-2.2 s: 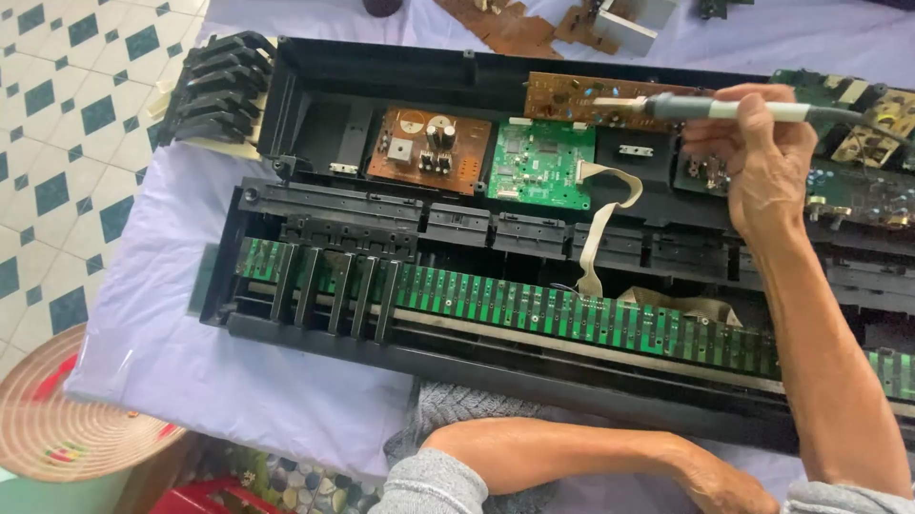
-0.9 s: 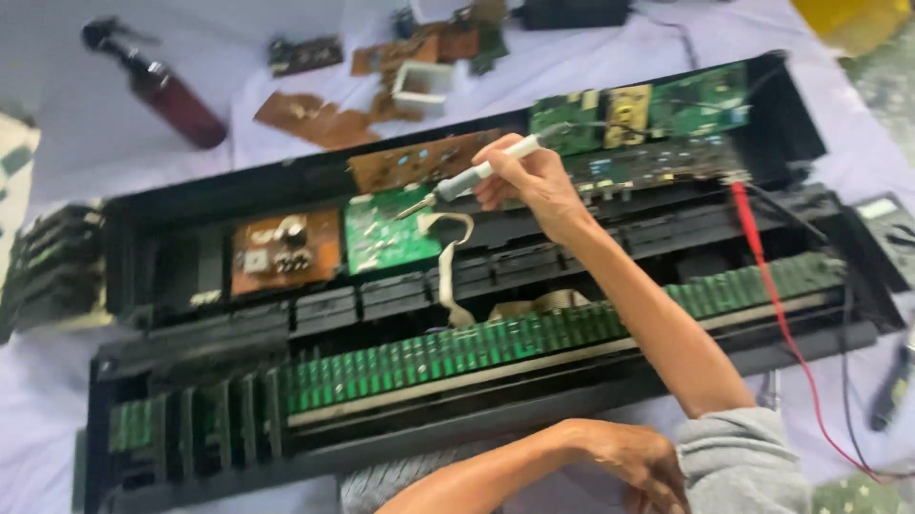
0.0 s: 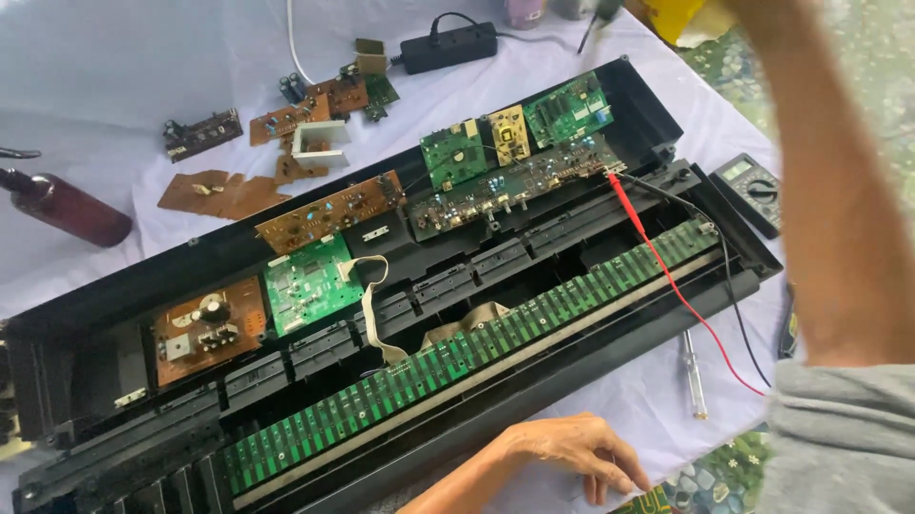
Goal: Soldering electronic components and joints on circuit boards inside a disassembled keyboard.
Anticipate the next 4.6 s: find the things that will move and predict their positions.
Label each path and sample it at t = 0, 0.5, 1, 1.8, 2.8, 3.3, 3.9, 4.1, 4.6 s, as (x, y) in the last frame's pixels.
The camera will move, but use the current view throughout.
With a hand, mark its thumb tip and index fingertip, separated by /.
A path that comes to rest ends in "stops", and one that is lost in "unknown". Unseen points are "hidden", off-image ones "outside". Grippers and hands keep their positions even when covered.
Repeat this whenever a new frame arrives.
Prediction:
white and gray soldering iron: (440, 176) (494, 146) (514, 153) (507, 160) (536, 157) (534, 158) (521, 164) stops
left hand: (622, 492)/(639, 491) (626, 492)/(637, 492) (621, 495)/(630, 494) (617, 497)/(630, 499) (600, 510)/(618, 512) (601, 511)/(619, 513) (608, 485)/(615, 468) (609, 484)/(612, 466) (615, 482)/(608, 464)

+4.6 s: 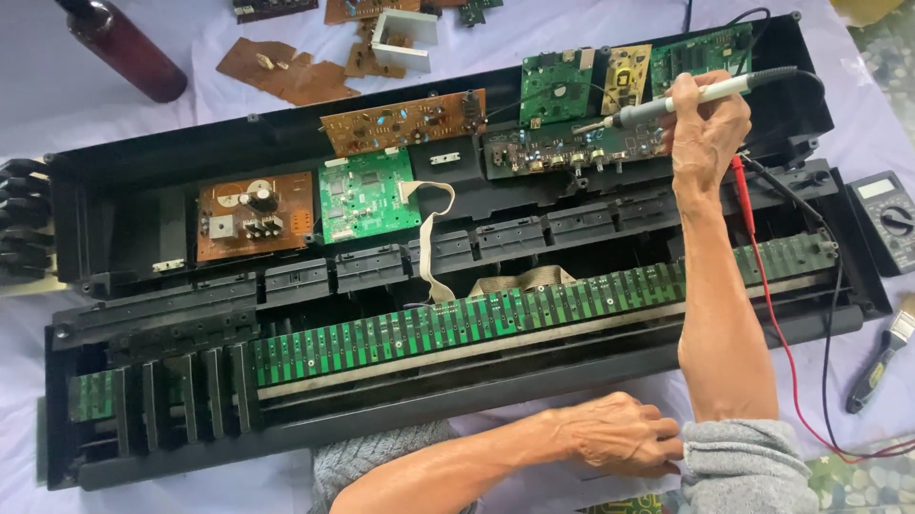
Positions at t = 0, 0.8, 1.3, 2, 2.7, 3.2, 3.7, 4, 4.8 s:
white and gray soldering iron: (668, 104) (656, 111) (655, 107) (627, 115) (619, 120) (618, 120) (605, 121) (593, 126) (605, 121)
right hand: (683, 78)/(680, 98) (665, 88)/(667, 103) (671, 84)/(665, 98) (630, 96)/(632, 106) (624, 98)/(625, 109) (625, 97)/(624, 110) (606, 104)/(610, 113) (592, 110)/(598, 117) (613, 100)/(614, 110)

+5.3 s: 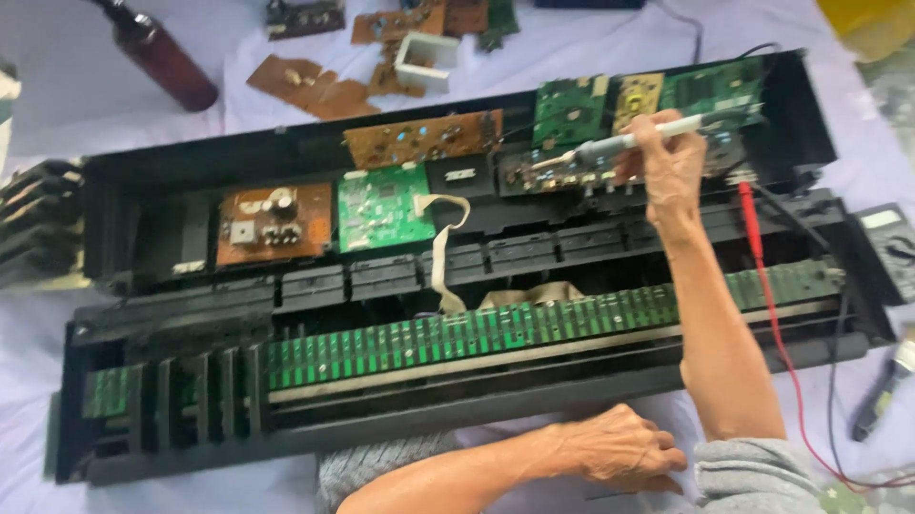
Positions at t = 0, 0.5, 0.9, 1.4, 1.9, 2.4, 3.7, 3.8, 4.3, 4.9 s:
white and gray soldering iron: (623, 141) (625, 143) (625, 144) (652, 141) (650, 136) (641, 138) (657, 136) (657, 135) (656, 138) (670, 134)
right hand: (632, 124)/(634, 134) (632, 125)/(633, 135) (636, 123)/(635, 136) (666, 117)/(663, 131) (664, 112)/(662, 127) (649, 115)/(649, 127) (672, 110)/(671, 129) (673, 110)/(672, 129) (671, 112)/(670, 127) (685, 107)/(687, 128)

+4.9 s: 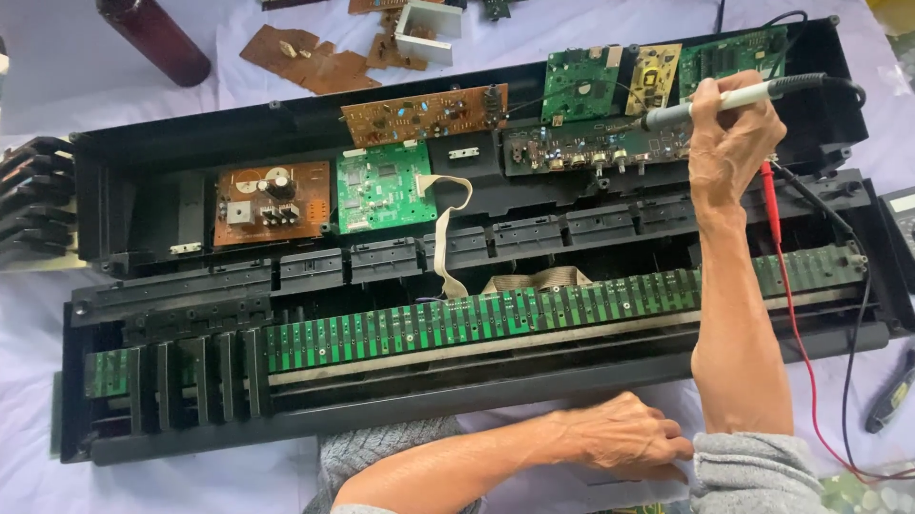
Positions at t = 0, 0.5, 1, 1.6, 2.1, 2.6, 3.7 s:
white and gray soldering iron: (689, 110) (688, 109) (673, 111) (672, 111) (669, 113) (668, 113) (677, 109)
right hand: (708, 79)/(708, 103) (705, 79)/(705, 102) (689, 83)/(687, 104) (691, 85)/(688, 103) (686, 85)/(682, 105) stops

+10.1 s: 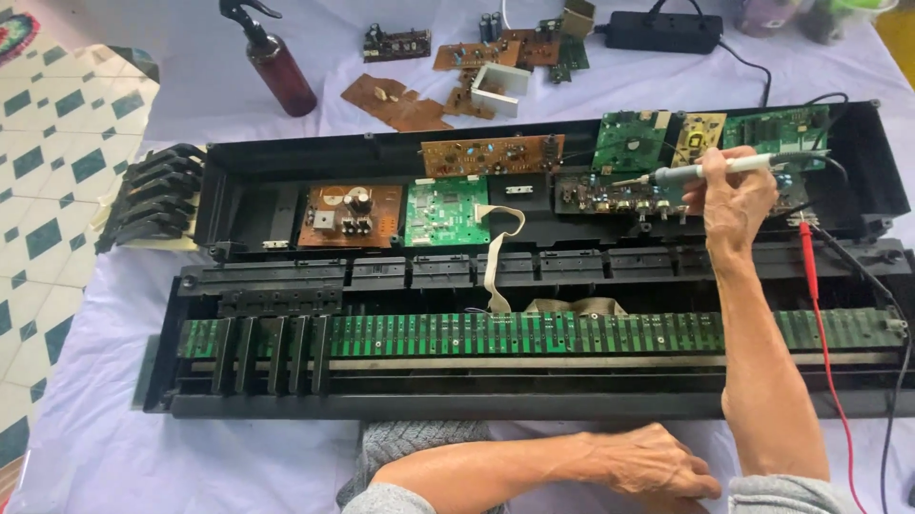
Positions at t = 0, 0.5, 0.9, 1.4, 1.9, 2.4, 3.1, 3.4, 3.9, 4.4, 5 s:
white and gray soldering iron: (695, 171) (667, 169) (661, 173) (663, 172) (659, 174) (687, 166) (721, 165) (738, 162) (747, 163) (767, 163) (762, 165)
left hand: (690, 503)/(696, 491) (690, 504)/(697, 493) (688, 503)/(698, 492) (695, 513)/(693, 493) outside/(697, 493) (699, 511)/(695, 492) (701, 510)/(700, 493) (698, 501)/(706, 493) (707, 513)/(706, 497) (703, 513)/(704, 497) (700, 511)/(702, 500)
right hand: (711, 151)/(710, 161) (672, 159)/(673, 160) (665, 162)/(665, 166) (672, 158)/(671, 161) (664, 162)/(663, 166) (701, 150)/(693, 159) (740, 144)/(733, 156) (759, 142)/(752, 157) (760, 143)/(758, 156) (787, 140)/(783, 160) (778, 143)/(776, 157)

